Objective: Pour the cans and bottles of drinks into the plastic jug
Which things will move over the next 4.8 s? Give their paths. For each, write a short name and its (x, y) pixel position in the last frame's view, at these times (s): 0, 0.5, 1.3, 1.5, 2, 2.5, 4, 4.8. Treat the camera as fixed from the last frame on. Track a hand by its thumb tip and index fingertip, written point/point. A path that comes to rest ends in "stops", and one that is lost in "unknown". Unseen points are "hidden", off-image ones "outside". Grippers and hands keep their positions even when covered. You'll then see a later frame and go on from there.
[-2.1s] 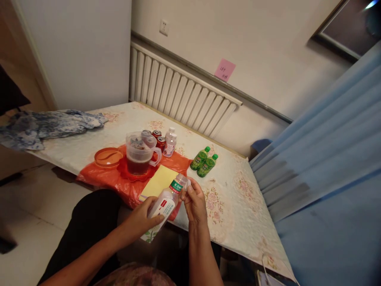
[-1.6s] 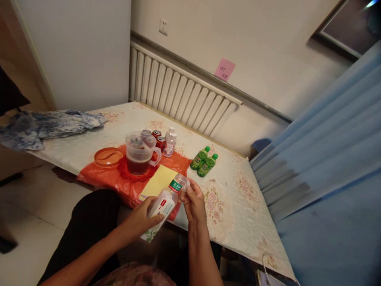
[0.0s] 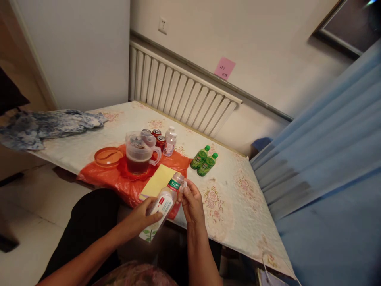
clear tea bottle with white label and green neck band: (160, 211) (159, 211) (158, 210) (157, 210) (146, 212) (134, 207) (139, 156) (142, 159)
white tea bottle cap: (183, 186) (182, 186) (181, 186) (180, 186) (180, 185) (168, 180) stops
clear plastic jug with handle: (140, 153) (140, 153) (140, 153) (140, 153) (140, 153) (140, 153) (161, 152) (161, 149)
left hand: (163, 212)/(162, 203) (162, 211)/(163, 204) (161, 211)/(163, 205) (160, 211)/(163, 203) (147, 210)/(151, 204) (133, 210)/(137, 202) (139, 160)/(137, 150) (140, 164)/(143, 154)
right hand: (185, 187)/(184, 180) (181, 189)/(183, 180) (179, 190)/(181, 181) (178, 190)/(180, 181) (177, 186)/(179, 182) (168, 182)/(168, 176) (184, 135)/(187, 145) (179, 132)/(186, 145)

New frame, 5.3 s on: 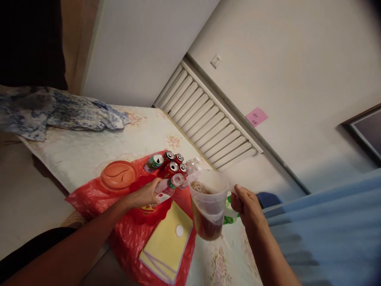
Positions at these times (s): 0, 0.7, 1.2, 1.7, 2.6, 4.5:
clear plastic jug with handle: (209, 207) (206, 204) (207, 205) (207, 205) (207, 206) (197, 205)
right hand: (236, 184)/(239, 202) (228, 178)/(232, 194) (229, 179)/(234, 195) (229, 178)/(234, 194) (229, 179)/(236, 195) (226, 190)/(230, 207)

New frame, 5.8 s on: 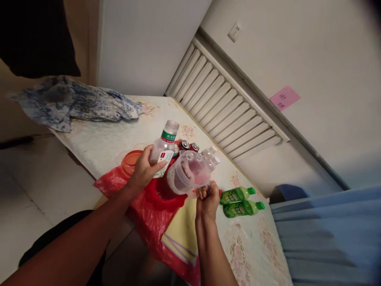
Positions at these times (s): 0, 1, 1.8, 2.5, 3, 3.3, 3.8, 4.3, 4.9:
clear tea bottle with white label and green neck band: (161, 155) (180, 238) outside outside outside outside (267, 258) (262, 236) (256, 221)
white tea bottle cap: hidden (209, 227) outside outside outside (289, 284) (304, 256) (288, 233) (276, 217)
left hand: (166, 160)/(158, 147) (179, 243)/(169, 208) outside/(209, 264) outside/(211, 267) outside/(215, 260) outside/(221, 253) (199, 220)/(197, 214) (194, 219)/(194, 213) (194, 219)/(194, 211)
right hand: (212, 181)/(209, 193) (201, 221)/(202, 218) outside outside/(280, 279) outside outside/(234, 270) (258, 258)/(259, 247) (255, 237)/(258, 231) (249, 223)/(251, 219)

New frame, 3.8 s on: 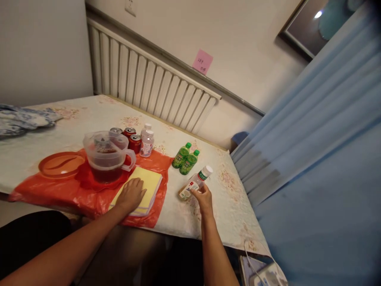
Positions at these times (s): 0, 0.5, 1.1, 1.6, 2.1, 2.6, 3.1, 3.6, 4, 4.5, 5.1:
clear tea bottle with white label and green neck band: (193, 185) (200, 175) (198, 168) stops
white tea bottle cap: (208, 170) (212, 163) (208, 158) stops
right hand: (191, 189)/(195, 183) (198, 179)/(202, 175) (196, 173)/(199, 170) (192, 178)/(196, 174) (191, 178)/(196, 174) (192, 178)/(195, 174) (192, 183)/(197, 179) (181, 193)/(184, 188) (175, 196)/(177, 190) stops

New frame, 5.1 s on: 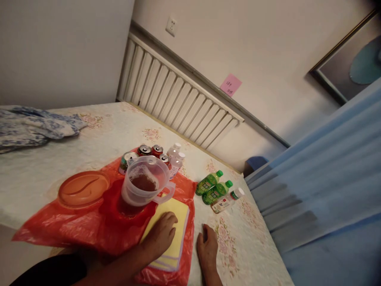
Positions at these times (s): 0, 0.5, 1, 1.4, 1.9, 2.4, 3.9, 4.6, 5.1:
small clear bottle with pink label: (176, 165) (176, 165) (176, 165) (176, 165) (176, 165) (176, 165) (176, 164) (191, 211) (185, 227)
white cap of pink-label bottle: (182, 156) (182, 156) (182, 156) (182, 156) (182, 156) (182, 156) (181, 158) (208, 198) (199, 210)
left hand: (170, 229)/(178, 226) (168, 232)/(177, 228) (168, 232)/(177, 228) (168, 232)/(176, 228) (168, 232)/(176, 228) (168, 231)/(176, 227) (170, 230)/(175, 230) (181, 228)/(175, 201) (176, 247)/(181, 225)
right hand: (202, 234)/(203, 226) (203, 235)/(203, 226) (202, 235)/(203, 226) (202, 235)/(204, 226) (202, 235)/(204, 226) (202, 235)/(204, 226) (179, 162)/(176, 155) (206, 198)/(199, 190) (194, 215)/(192, 209)

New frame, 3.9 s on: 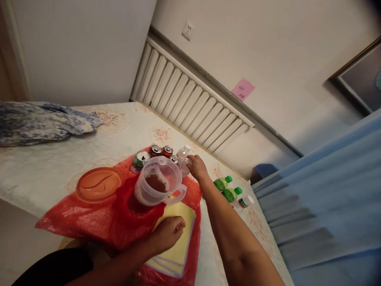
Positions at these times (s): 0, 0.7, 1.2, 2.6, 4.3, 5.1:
clear plastic jug with handle: (157, 184) (157, 184) (157, 184) (158, 181) (209, 206) (207, 206)
small clear bottle with pink label: (185, 166) (200, 216) (192, 231) (175, 254) (160, 193) (160, 193)
white cap of pink-label bottle: (191, 160) (218, 203) (212, 215) (176, 220) stops
left hand: (178, 232)/(182, 232) (189, 232)/(183, 203) (185, 251)/(190, 229) outside/(176, 247) (152, 206)/(162, 185) (151, 207)/(162, 188)
right hand: (188, 164)/(186, 157) (218, 204)/(210, 194) (206, 220)/(204, 213) (186, 177)/(188, 190) (236, 176)/(245, 194) (228, 172)/(240, 186)

